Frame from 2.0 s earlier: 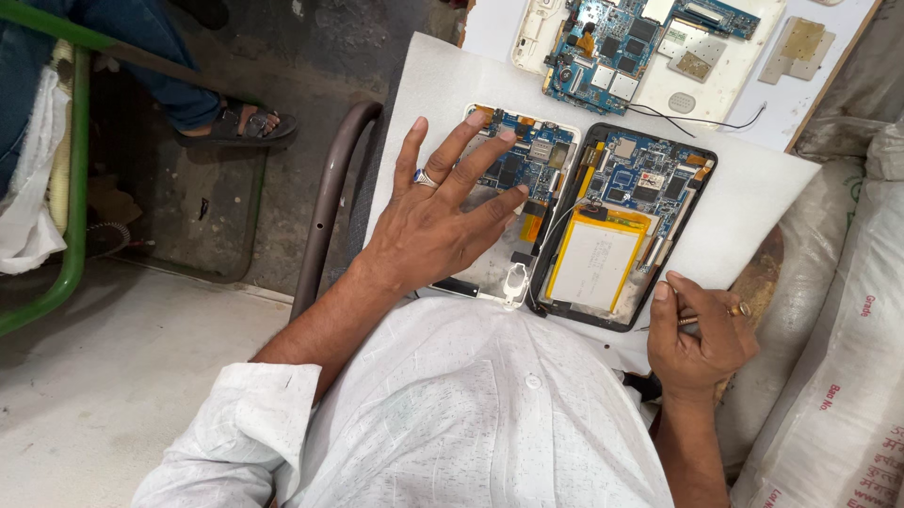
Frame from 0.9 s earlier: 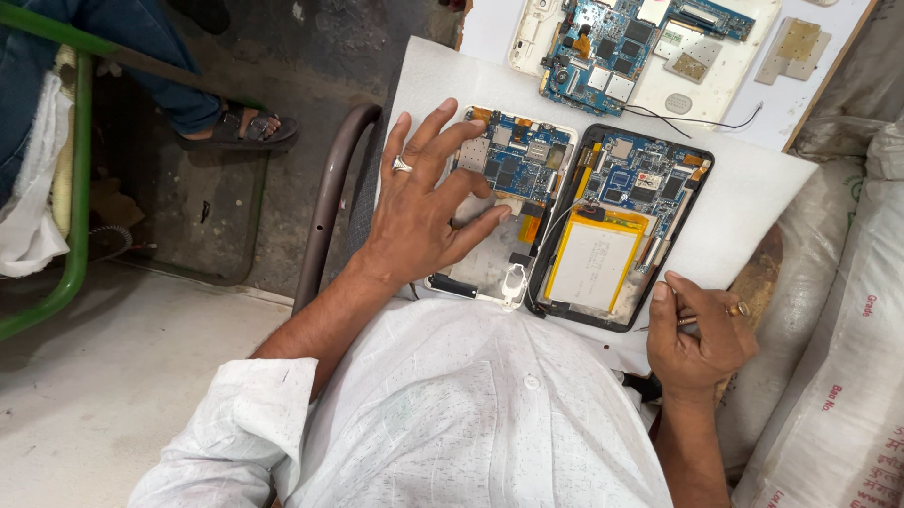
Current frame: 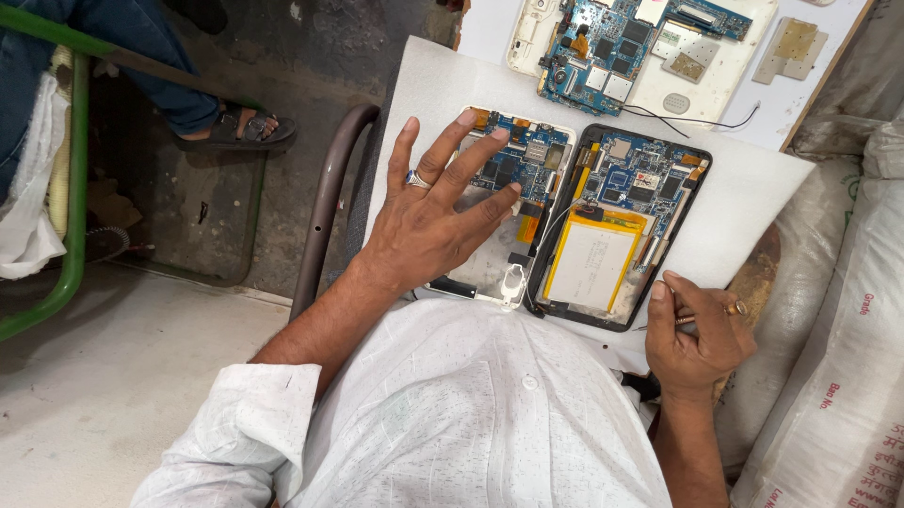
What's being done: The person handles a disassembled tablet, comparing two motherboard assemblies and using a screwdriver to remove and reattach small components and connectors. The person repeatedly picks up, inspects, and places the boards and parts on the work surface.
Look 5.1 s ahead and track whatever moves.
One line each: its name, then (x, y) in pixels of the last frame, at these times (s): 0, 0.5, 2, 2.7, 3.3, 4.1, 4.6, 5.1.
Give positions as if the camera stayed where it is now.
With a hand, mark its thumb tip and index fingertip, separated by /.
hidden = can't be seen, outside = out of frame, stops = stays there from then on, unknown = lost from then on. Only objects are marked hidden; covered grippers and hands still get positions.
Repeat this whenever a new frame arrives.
copper-coloured screwdriver: (710, 315) (708, 313) (701, 315) (684, 305) (672, 309) (684, 307) (683, 306) (793, 335)
left hand: (503, 217)/(519, 199) (501, 217)/(518, 207) (512, 226)/(513, 208) (540, 320)/(554, 245) (540, 316)/(556, 245) (541, 315)/(550, 256) (547, 311)/(558, 249) (547, 293)/(551, 245)
right hand: (661, 283)/(669, 278) (659, 284)/(670, 276) (638, 287)/(662, 279) (589, 313)/(635, 286) (574, 313)/(616, 302) (589, 316)/(626, 284) (591, 310)/(629, 280) (694, 350)/(706, 316)

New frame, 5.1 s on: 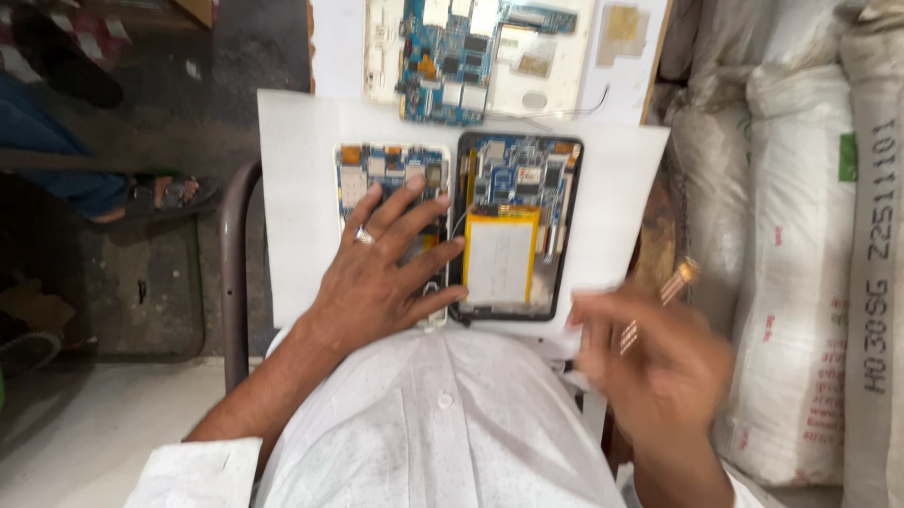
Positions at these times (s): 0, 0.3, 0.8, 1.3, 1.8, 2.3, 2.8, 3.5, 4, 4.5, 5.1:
larger blue motherboard with black wires: (455, 56) (455, 56) (455, 56) (455, 56) (450, 46) (467, 50) (490, 56) (479, 65) (483, 61) (475, 64) (473, 60)
copper-coloured screwdriver: (661, 299) hidden hidden hidden outside (620, 54) (597, 142) (585, 144) (587, 139) (581, 136) (594, 130)
left hand: (461, 299)/(454, 252) (457, 297)/(447, 258) (457, 290)/(451, 252) (447, 265)/(439, 227) (386, 150)/(362, 90) (382, 134)/(325, 35) (382, 102)/(391, 56) (373, 112)/(375, 65) (370, 107)/(379, 67) (370, 109)/(377, 67) (370, 114)/(380, 78)
right hand: (579, 333)/(587, 297) (416, 359)/(416, 313) (378, 355)/(364, 324) (492, 213)/(487, 187) (520, 18)/outside (559, 92)/(572, 98) (527, 180)/(533, 186) (514, 178)/(520, 177) (527, 169)/(526, 178) (536, 163)/(531, 184) (544, 158)/(533, 170)

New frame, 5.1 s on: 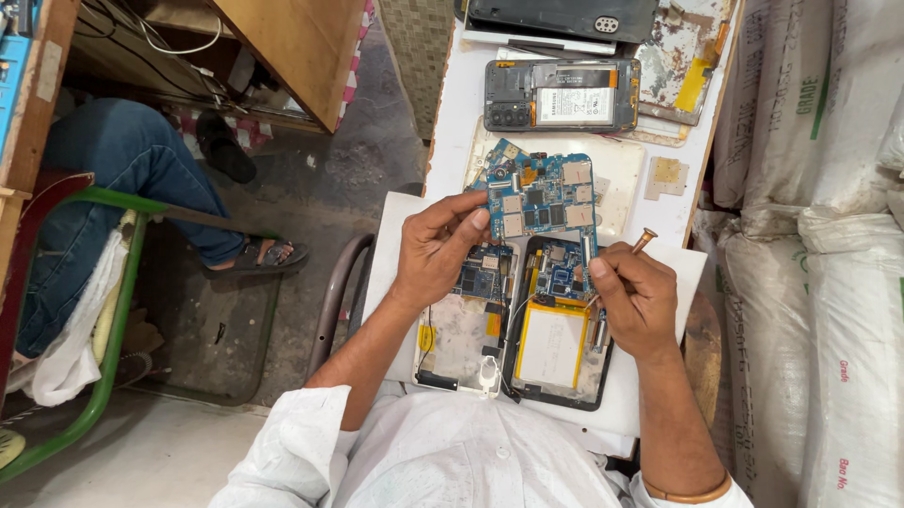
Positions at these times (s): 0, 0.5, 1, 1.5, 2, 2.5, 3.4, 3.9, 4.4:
larger blue motherboard with black wires: (545, 198) (546, 201) (599, 186) (661, 161) (687, 153) (657, 162) (612, 173) (627, 166) (611, 174)
smaller blue motherboard: (501, 155) (501, 155) (501, 155) (510, 190) (513, 175) (457, 141) (512, 186) (505, 192) (493, 186)
copper-coloured screwdriver: (634, 250) (631, 252) (677, 238) (704, 235) (707, 232) (699, 226) (685, 228) stops
left hand: (481, 219)/(491, 199) (480, 218)/(490, 196) (492, 220)/(495, 194) (513, 236)/(484, 155) (494, 217)/(478, 147) (441, 194)/(417, 141) (481, 225)/(469, 176) (476, 221)/(464, 178) (465, 212)/(447, 166)
right hand: (597, 264)/(587, 273) (584, 270)/(587, 278) (653, 251)/(638, 253) (697, 239)/(673, 245) (700, 234)/(680, 237) (681, 236)/(664, 232) (652, 239)/(639, 231) (662, 233)/(647, 229) (655, 237)/(642, 232)

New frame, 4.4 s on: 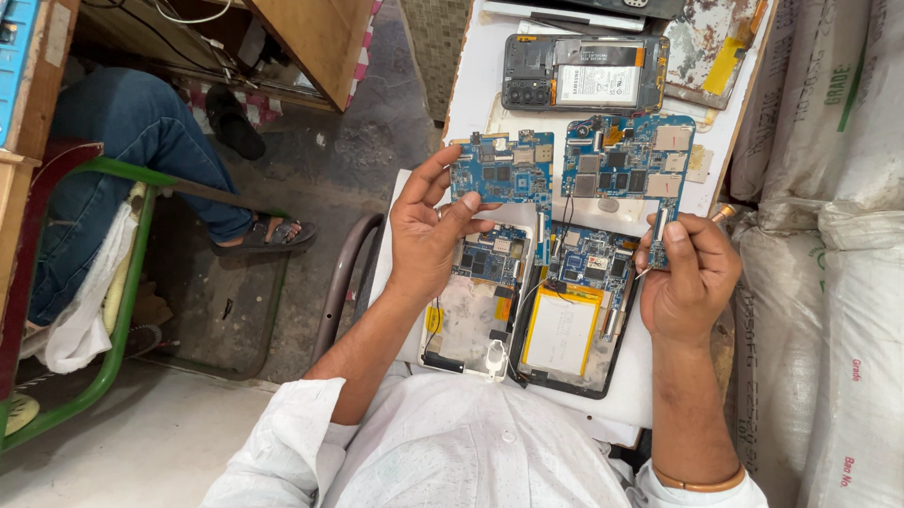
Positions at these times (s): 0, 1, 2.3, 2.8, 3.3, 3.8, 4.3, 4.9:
larger blue motherboard with black wires: (631, 159) (620, 163) (603, 168) (616, 152) (625, 150) stops
copper-coloured screwdriver: (715, 220) (709, 218) (692, 212) stops
left hand: (475, 198)/(457, 148) (473, 198)/(453, 148) (470, 200)/(448, 149) (468, 198)/(446, 147) (467, 199)/(444, 148) stops
right hand: (675, 228)/(662, 223) (666, 229)/(654, 223) (672, 224)/(645, 220) (664, 226)/(649, 211) (668, 227)/(651, 219) (666, 225)/(649, 211) (667, 226)/(647, 211) (668, 226)/(655, 212)

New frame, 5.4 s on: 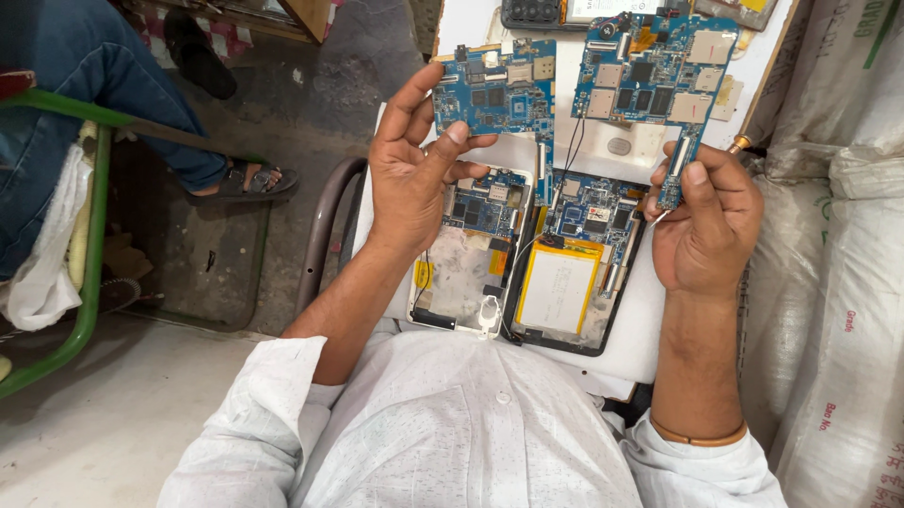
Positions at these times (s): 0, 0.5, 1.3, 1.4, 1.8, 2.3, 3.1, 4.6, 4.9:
larger blue motherboard with black wires: (657, 72) (658, 75) (645, 76) (644, 76) (641, 79) (641, 79) (639, 82) (647, 84) (649, 85)

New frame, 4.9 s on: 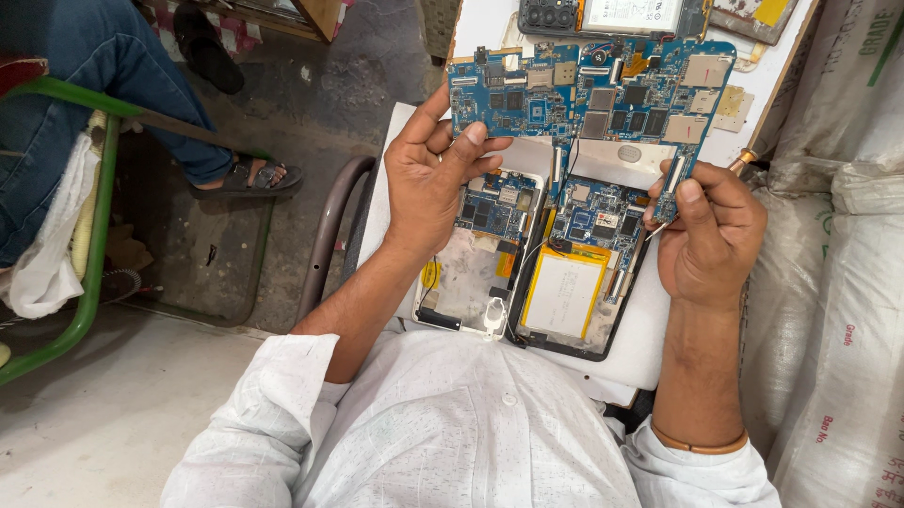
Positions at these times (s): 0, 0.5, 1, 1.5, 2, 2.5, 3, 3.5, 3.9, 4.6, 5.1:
larger blue motherboard with black wires: (655, 95) (654, 93) (652, 93) (653, 93) (653, 93) (652, 93) (671, 85) (669, 85) (681, 84) (710, 84) (656, 107)
smaller blue motherboard: (514, 95) (513, 95) (514, 95) (514, 94) (514, 93) (514, 94) (509, 88) (519, 100) (524, 78) stops
copper-coloured screwdriver: (737, 165) (737, 164) (736, 164) (735, 164) (735, 165) (736, 163) (744, 165) (748, 166) (762, 172) (695, 219) (722, 169)
left hand: (479, 132)/(462, 79) (478, 131)/(464, 77) (478, 132)/(466, 79) (480, 133)/(463, 78) (479, 133)/(462, 78) (479, 133)/(462, 79) (471, 128)/(457, 78) (485, 130)/(462, 73) (577, 310)/(589, 239) (608, 372)/(636, 329) (578, 217)/(566, 172)
right hand: (690, 185)/(674, 169) (690, 184)/(675, 168) (690, 186)/(675, 169) (689, 185)/(674, 170) (689, 184)/(672, 172) (689, 184)/(673, 170) (696, 180)/(681, 168) (700, 177)/(686, 166) (707, 176)/(701, 168) (727, 178)/(715, 181) (686, 200)/(673, 190)

